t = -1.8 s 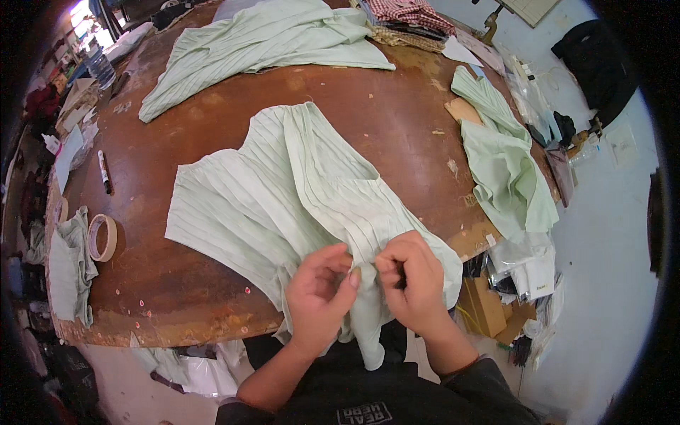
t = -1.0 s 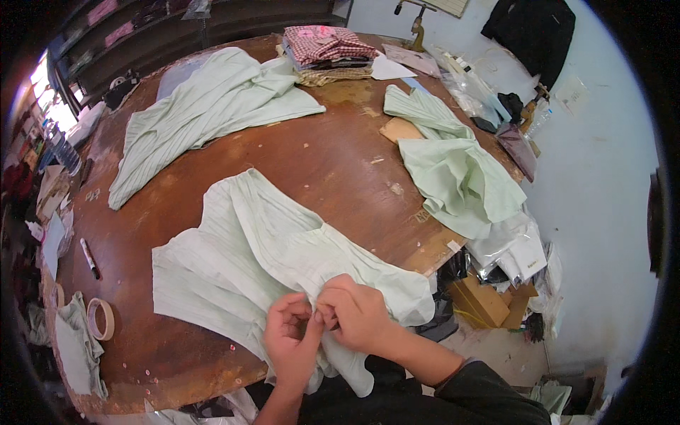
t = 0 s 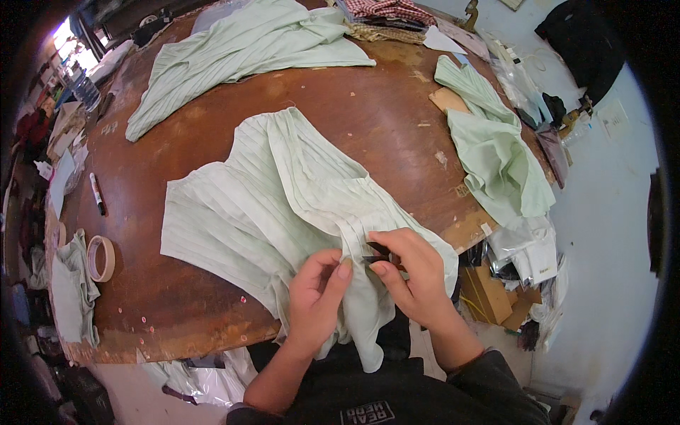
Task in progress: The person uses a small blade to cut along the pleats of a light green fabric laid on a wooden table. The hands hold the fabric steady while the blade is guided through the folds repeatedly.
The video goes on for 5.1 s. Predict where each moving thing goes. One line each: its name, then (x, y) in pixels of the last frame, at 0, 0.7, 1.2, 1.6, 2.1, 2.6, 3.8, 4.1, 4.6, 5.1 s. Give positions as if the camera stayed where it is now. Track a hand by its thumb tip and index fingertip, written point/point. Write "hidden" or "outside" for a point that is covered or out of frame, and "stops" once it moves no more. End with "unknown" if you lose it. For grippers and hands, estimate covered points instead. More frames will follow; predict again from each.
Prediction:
light green pleated garment: (297, 218) (295, 217) (285, 215) (286, 214) (284, 214) (252, 231) stops
black and yellow thread snips: (384, 255) (368, 264) (356, 264) (358, 263) (361, 263) (335, 279) (361, 267) (352, 254) (340, 267) (344, 262)
left hand: (346, 266)/(348, 255) (348, 269)/(349, 265) (338, 272)/(336, 269) (339, 273)/(337, 271) (339, 274)/(338, 270) (295, 279)/(289, 277) (313, 284)/(303, 277) (311, 285)/(305, 278) (314, 284)/(308, 277) (319, 287)/(309, 280)
right hand: (370, 267)/(375, 241) (362, 271)/(365, 254) (352, 270)/(353, 254) (352, 270)/(355, 253) (354, 271)/(355, 256) (308, 292)/(307, 256) (327, 276)/(329, 259) (342, 272)/(342, 245) (340, 277)/(338, 260) (341, 275)/(337, 258)

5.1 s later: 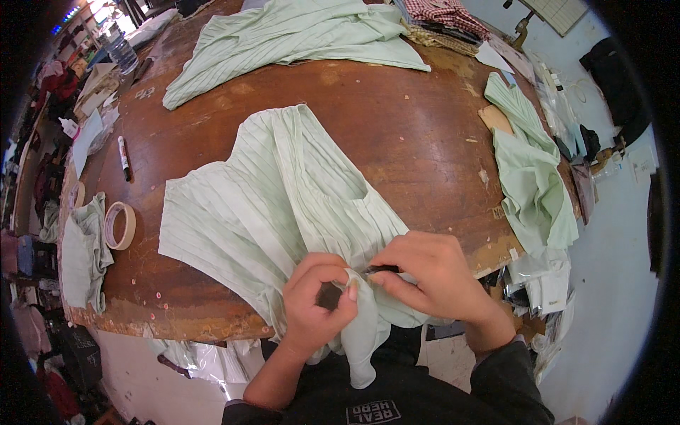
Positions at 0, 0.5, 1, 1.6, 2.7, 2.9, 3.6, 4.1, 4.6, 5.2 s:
black and yellow thread snips: (385, 269) (348, 345) (387, 337) (398, 292) (395, 310) (396, 299) (401, 269) (387, 274) (381, 276) (380, 276)
left hand: (352, 289)/(345, 281) (327, 305)/(329, 281) (329, 290)/(323, 293) (335, 265)/(319, 280) (341, 277)/(328, 281) (349, 283)/(334, 276) stops
right hand: (379, 281)/(379, 263) (345, 341)/(329, 320) (365, 329)/(365, 306) (374, 288)/(371, 261) (362, 293)/(366, 275) (363, 286)/(365, 269) (388, 281)/(395, 255) (378, 285)/(385, 266) (373, 286)/(380, 267) (372, 285)/(381, 264)

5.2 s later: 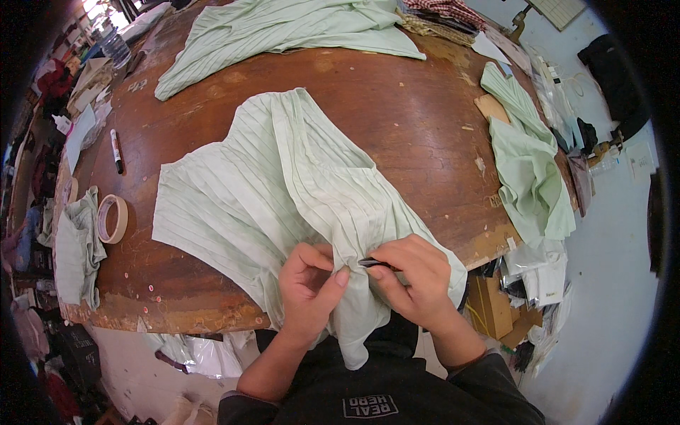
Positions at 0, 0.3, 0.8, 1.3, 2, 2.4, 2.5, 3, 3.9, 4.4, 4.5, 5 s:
light green pleated garment: (300, 202) (302, 203) (306, 206) (307, 207) (305, 207) (306, 208) (306, 209) (310, 210) stops
black and yellow thread snips: (375, 263) (380, 291) (391, 307) (382, 304) (381, 295) (378, 294) (379, 295) (368, 296) (397, 285) (409, 278) (404, 271) (392, 276)
right hand: (368, 273)/(376, 250) (362, 289)/(365, 258) (398, 297)/(358, 284) (387, 284)/(359, 290) (383, 273)/(363, 285) (379, 271)/(361, 285) (378, 270)/(362, 285) (353, 308)/(356, 263) (377, 280)/(378, 270) (396, 288)/(405, 263) (397, 281)/(402, 257) (371, 274)/(374, 256)

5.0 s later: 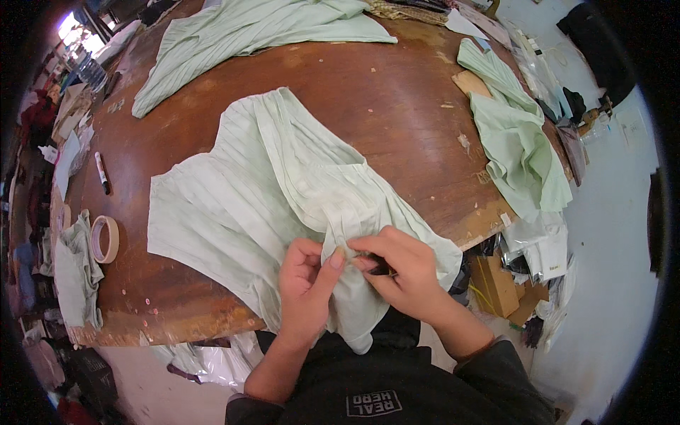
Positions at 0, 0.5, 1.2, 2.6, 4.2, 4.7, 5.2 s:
black and yellow thread snips: (379, 266) (396, 285) (374, 263) (400, 263) (393, 259) (452, 244) (438, 245)
right hand: (358, 265)/(358, 247) (370, 281)/(372, 261) (368, 273)/(375, 252) (371, 260)/(376, 260) (384, 276)/(392, 252) (419, 242)/(424, 230) (403, 241)/(407, 231)

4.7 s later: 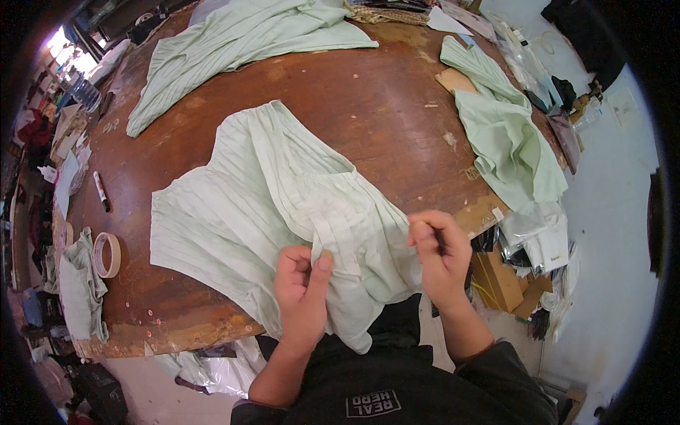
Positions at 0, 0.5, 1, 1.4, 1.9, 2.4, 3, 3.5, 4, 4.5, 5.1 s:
black and yellow thread snips: (438, 242) (424, 244) (378, 284) (371, 301) (374, 287) (366, 293) (366, 292) (367, 290) (365, 293) (382, 277) (368, 273)
left hand: (326, 255)/(317, 254) (320, 253)/(313, 251) (336, 253)/(331, 243) (288, 241)/(284, 233) (317, 248)/(315, 233) (326, 248)/(325, 242) (327, 253)/(323, 247) (328, 254)/(324, 249) (330, 257)/(324, 255) (328, 257)/(320, 237) (327, 254)/(318, 233)
right hand: (404, 242)/(408, 230) (389, 242)/(392, 233) (360, 277)/(359, 261) (377, 297)/(338, 278) (369, 268)/(349, 272) (365, 268)/(346, 281) (366, 266)/(347, 283) (368, 265)/(347, 282) (358, 267)/(349, 282) (370, 282)/(370, 267) (354, 283)/(362, 264)

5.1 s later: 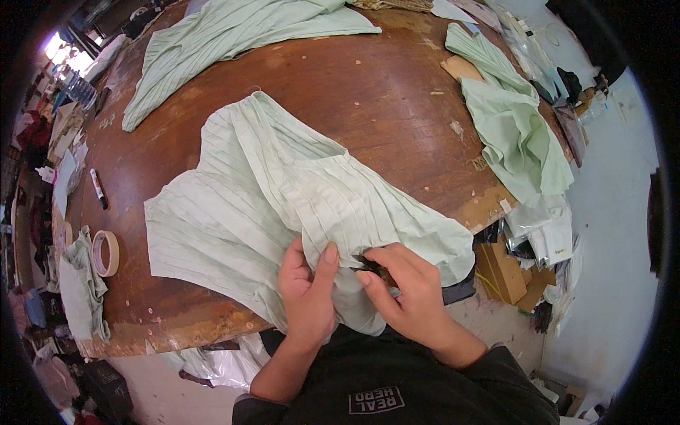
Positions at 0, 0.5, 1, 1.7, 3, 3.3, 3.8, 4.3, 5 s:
black and yellow thread snips: (374, 268) (403, 246) (384, 255) (416, 233) (379, 256) (378, 255) (378, 256) (403, 257) (397, 266)
left hand: (331, 248)/(322, 225) (334, 246)/(319, 216) (319, 232)/(308, 216) (369, 258)/(357, 240) (352, 260)/(348, 250) (353, 260)/(348, 251) (355, 260)/(351, 251) (354, 260)/(349, 247) (352, 252)/(355, 252)
right hand: (360, 278)/(368, 258) (374, 249)/(379, 231) (354, 254)/(369, 251) (385, 230)/(378, 237) (372, 267)/(381, 248) (372, 263)/(380, 246) (372, 259)/(377, 246) (370, 268)/(382, 241) (372, 261)/(379, 252)

